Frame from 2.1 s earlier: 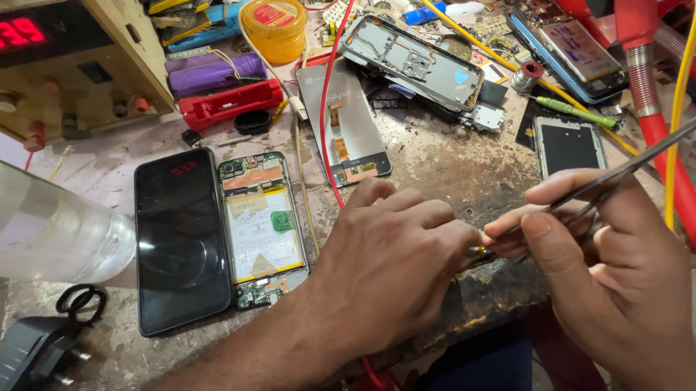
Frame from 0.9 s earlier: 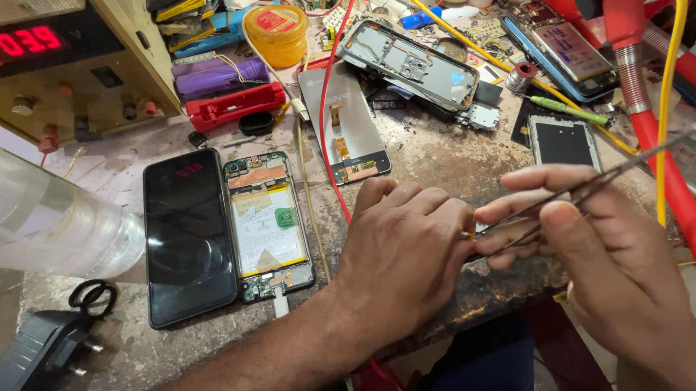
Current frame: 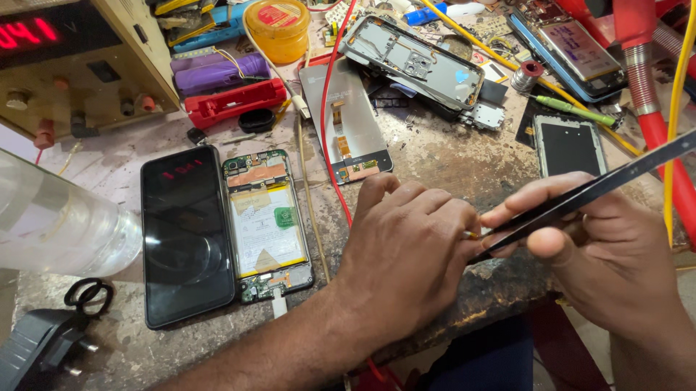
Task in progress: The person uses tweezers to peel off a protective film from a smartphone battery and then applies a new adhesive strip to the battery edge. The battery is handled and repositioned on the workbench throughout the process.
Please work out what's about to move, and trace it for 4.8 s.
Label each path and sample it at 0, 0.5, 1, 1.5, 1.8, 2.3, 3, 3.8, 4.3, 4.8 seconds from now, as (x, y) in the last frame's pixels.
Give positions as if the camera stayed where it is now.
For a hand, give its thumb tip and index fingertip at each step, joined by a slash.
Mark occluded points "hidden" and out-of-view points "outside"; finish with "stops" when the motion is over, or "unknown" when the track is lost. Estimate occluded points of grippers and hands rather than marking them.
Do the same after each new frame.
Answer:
black metal tweezers: (587, 193) (584, 210) (584, 190) (586, 199) (579, 180) (573, 187) (585, 208) (571, 183) (569, 186) (569, 171)
Vivo phone battery with yellow edges: (472, 235) (472, 235) (470, 235) (466, 231) (464, 234) (460, 234) (460, 234) (456, 229) (458, 236) (456, 235)
left hand: (478, 248)/(464, 232) (476, 246)/(467, 233) (478, 248)/(470, 230) (472, 249)/(460, 229) (468, 254)/(458, 231) (469, 252)/(455, 232) (471, 250)/(459, 234) (471, 256)/(460, 225) (468, 260)/(458, 232) (470, 263)/(458, 227)
right hand: (535, 237)/(515, 205) (587, 224)/(526, 208) (541, 222)/(519, 206) (529, 224)/(526, 203) (525, 208)/(534, 188) (511, 215)/(527, 197) (508, 235)/(526, 217) (518, 215)/(529, 193) (501, 221)/(525, 194) (513, 203)/(529, 178)

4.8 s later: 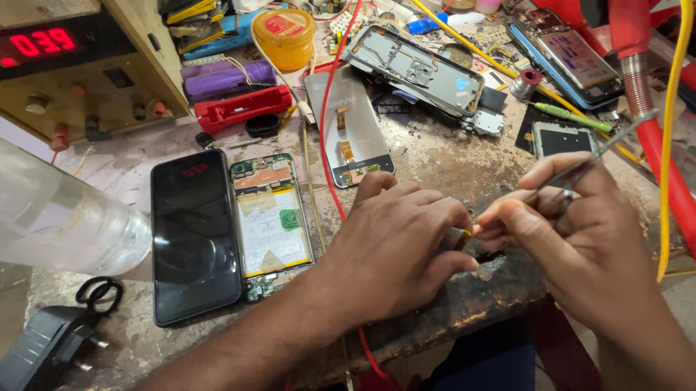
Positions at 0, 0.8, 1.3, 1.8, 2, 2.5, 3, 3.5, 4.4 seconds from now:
black metal tweezers: (568, 176) (560, 199) (576, 219) (568, 202) (565, 199) (535, 192) (477, 184) stops
Vivo phone battery with yellow edges: (457, 238) (453, 271) (445, 276) (443, 276) (442, 274) (425, 278) (422, 281) (427, 281) (398, 259)
small thin metal blade: hidden hidden hidden hidden hidden (472, 231) (472, 231) (468, 234) (508, 207)
left hand: (471, 266)/(459, 230) (458, 251)/(461, 240) (460, 236)/(466, 240) (456, 240)/(462, 241) (455, 237)/(461, 241) (446, 230)/(443, 235) (446, 238)/(440, 231) (442, 243)/(434, 224) (421, 220)/(414, 211)
right hand: (513, 207)/(528, 183) (535, 219)/(536, 191) (543, 232)/(567, 223) (539, 216)/(547, 208) (532, 216)/(541, 201) (514, 224)/(531, 175) (503, 199)/(508, 180) (479, 248)/(479, 233) (504, 229)/(506, 218)

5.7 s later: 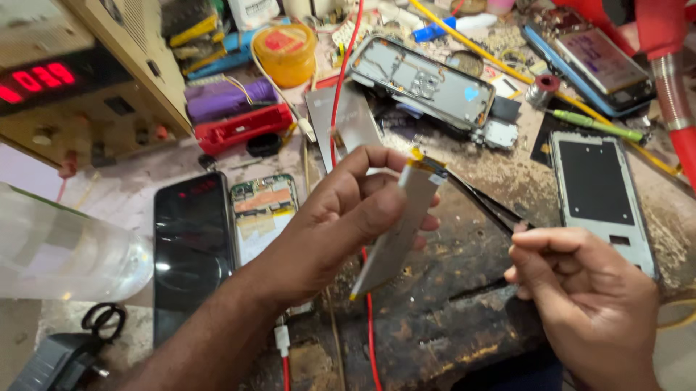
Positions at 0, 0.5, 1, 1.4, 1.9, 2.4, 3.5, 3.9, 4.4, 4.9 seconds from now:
Vivo phone battery with yellow edges: (398, 226) (401, 230) (402, 221) (385, 147) (438, 279) (444, 270) (433, 264) (430, 269) (431, 267) (437, 255)
small thin metal blade: (521, 228) (523, 227) (526, 227) (533, 223) (495, 246) (487, 242) (488, 254) (488, 258) (501, 259) (515, 259)
left hand: (396, 190)/(416, 163) (363, 163)/(437, 187) (373, 158)/(430, 177) (393, 180)/(364, 101) (470, 332)/(446, 231) (472, 317)/(436, 209) (462, 303)/(430, 194) (455, 312)/(429, 203) (456, 311)/(432, 199) (465, 296)/(434, 182)
right hand: (518, 252)/(519, 238) (521, 252)/(521, 239) (526, 251)/(529, 235) (533, 245)/(538, 231) (511, 264)/(508, 245) (503, 262)/(501, 241) (523, 290)/(520, 277) (505, 272)/(504, 262) (502, 269)/(503, 251) (504, 293)/(503, 271)

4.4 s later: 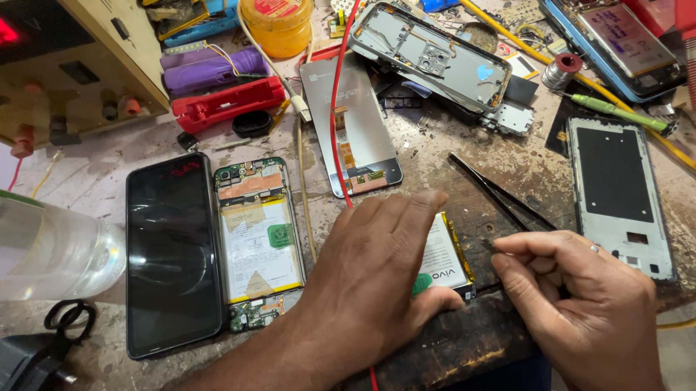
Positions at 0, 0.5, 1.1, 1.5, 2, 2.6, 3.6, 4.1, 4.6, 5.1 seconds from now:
Vivo phone battery with yellow edges: (432, 261) (440, 249) (455, 253) (471, 264) (479, 279) (435, 258) (442, 268) (454, 282) (457, 284) (451, 284)
small thin metal blade: (504, 252) (519, 253) (509, 248) (538, 217) hidden hidden (492, 213) (494, 224) (496, 236) (498, 252)
strip of yellow tape: hidden (478, 238) (491, 242) (528, 225) (469, 192) hidden hidden hidden hidden hidden
left hand: (456, 305)/(436, 188) (467, 292)/(442, 171) (467, 292)/(464, 177) (469, 300)/(486, 199) (472, 303)/(496, 229) (454, 294)/(436, 196) (457, 264)/(458, 223) (483, 272)/(478, 258) (473, 248)/(468, 253) (461, 242)/(458, 252)
right hand: (503, 262)/(505, 243) (505, 286)/(505, 263) (510, 270)/(514, 270) (570, 229)/(549, 234) (459, 160)/(455, 176) (519, 200)/(534, 177) (504, 231)/(504, 206) (536, 252)/(524, 227) (524, 255)/(521, 237) (517, 265)/(527, 254)

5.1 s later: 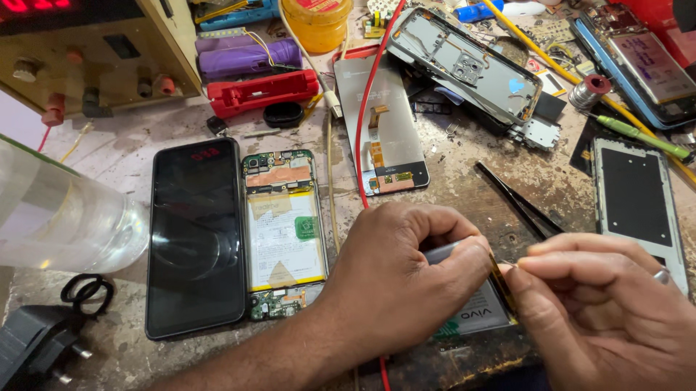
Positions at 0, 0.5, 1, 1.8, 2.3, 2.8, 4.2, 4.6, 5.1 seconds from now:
small thin metal blade: (509, 264) (502, 256) (501, 256) (497, 259) (492, 254) (492, 255) (488, 250) (499, 262) (495, 260)
left hand: (480, 250)/(474, 261) (482, 246)/(478, 258) (479, 246)/(480, 252) (481, 250)/(479, 253) (479, 245)/(477, 254) (478, 244)/(475, 251) (471, 267)/(470, 271) stops
right hand: (527, 278)/(538, 268) (513, 276)/(525, 260) (517, 264)/(523, 256) (516, 269)/(520, 261) (507, 268)/(513, 253) (504, 269)/(510, 255) (499, 261)/(506, 248) (512, 274)/(514, 260) (511, 274)/(513, 260)

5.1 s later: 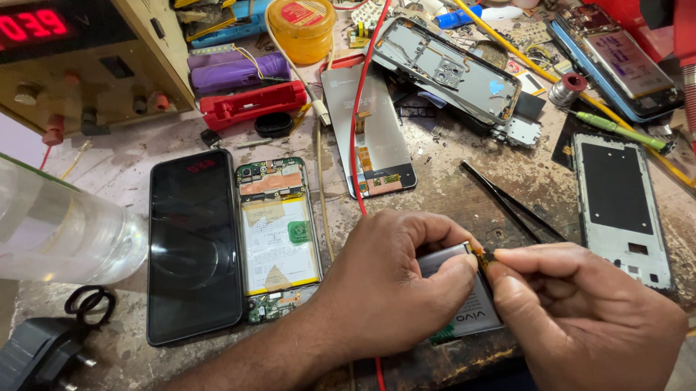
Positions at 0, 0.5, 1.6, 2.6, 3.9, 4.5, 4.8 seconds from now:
Vivo phone battery with yellow edges: (451, 293) (452, 294) (456, 297) (434, 299) (455, 290) (440, 271) (437, 264)
small thin metal blade: (488, 256) (483, 248) (488, 254) (476, 236) hidden (485, 276) (477, 273)
left hand: (464, 266)/(468, 266) (462, 267)/(465, 274) (472, 271)/(473, 275) (461, 284)/(429, 206) (446, 323)/(482, 267) (455, 293)/(454, 262) (441, 310)/(438, 272)
right hand: (504, 269)/(505, 256) (497, 262)/(501, 247) (500, 276)/(507, 254) (490, 255)/(490, 237) (552, 263)/(542, 249) (518, 283)/(499, 267) (511, 275)/(492, 263)

